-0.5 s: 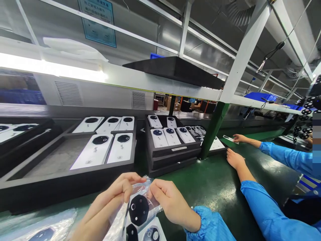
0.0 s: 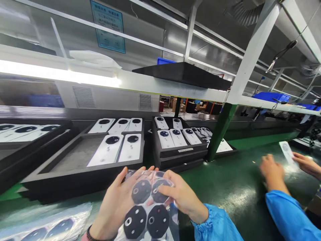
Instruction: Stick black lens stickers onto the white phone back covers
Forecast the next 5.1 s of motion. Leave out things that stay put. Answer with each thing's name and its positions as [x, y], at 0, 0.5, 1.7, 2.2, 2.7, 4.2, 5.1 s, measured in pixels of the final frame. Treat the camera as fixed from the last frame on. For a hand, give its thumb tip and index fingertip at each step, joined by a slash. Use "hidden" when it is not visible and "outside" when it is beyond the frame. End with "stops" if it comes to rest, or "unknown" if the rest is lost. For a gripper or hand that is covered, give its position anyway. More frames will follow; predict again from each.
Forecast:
clear sheet of six black lens stickers: [148, 218] [156, 204] [138, 202] stops
right hand: [159, 183]/[165, 181] [166, 174]/[166, 166] [152, 201]/[151, 180] [159, 209]/[159, 201] [160, 215]/[160, 202] [159, 211]/[157, 213] [159, 205]/[158, 219]

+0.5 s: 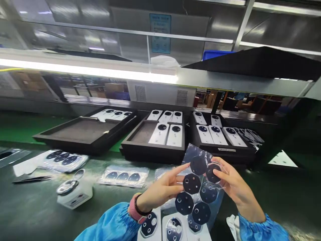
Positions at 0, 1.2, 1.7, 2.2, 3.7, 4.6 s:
clear sheet of six black lens stickers: [200, 189] [178, 181] stops
left hand: [188, 189]/[192, 164] [166, 198]/[173, 192] [163, 196]/[171, 192] [196, 202]/[198, 202] [189, 191]/[191, 194] [191, 195]/[193, 198]
right hand: [211, 166]/[209, 159] [190, 185]/[188, 167] [197, 195]/[196, 188] [199, 200]/[197, 189] [198, 196]/[194, 197] [199, 191]/[195, 202]

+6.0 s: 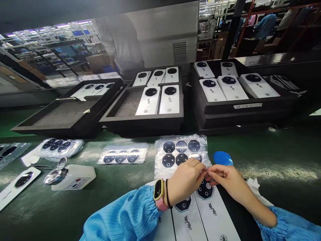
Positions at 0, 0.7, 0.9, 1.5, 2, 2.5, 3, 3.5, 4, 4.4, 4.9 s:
clear protective film: [182, 154] [182, 153] [183, 154] [183, 152] [180, 151] [181, 152] [181, 150] [179, 149] [183, 147] stops
left hand: [202, 171]/[205, 175] [200, 169]/[203, 175] [197, 167]/[200, 172] [187, 156]/[190, 160] [183, 151]/[186, 155] [199, 158]/[200, 157] [190, 154]/[199, 157] [181, 149]/[192, 149] [173, 142]/[181, 143] [178, 148]/[190, 146] [179, 150]/[192, 144]
right hand: [204, 171]/[203, 174] [207, 172]/[203, 178] [208, 172]/[205, 178] [214, 178]/[214, 182] [211, 165]/[207, 166] [205, 162]/[197, 156] [203, 162]/[197, 155] [202, 164]/[198, 156] [200, 164]/[198, 154] [195, 169]/[196, 146] [194, 169]/[189, 151]

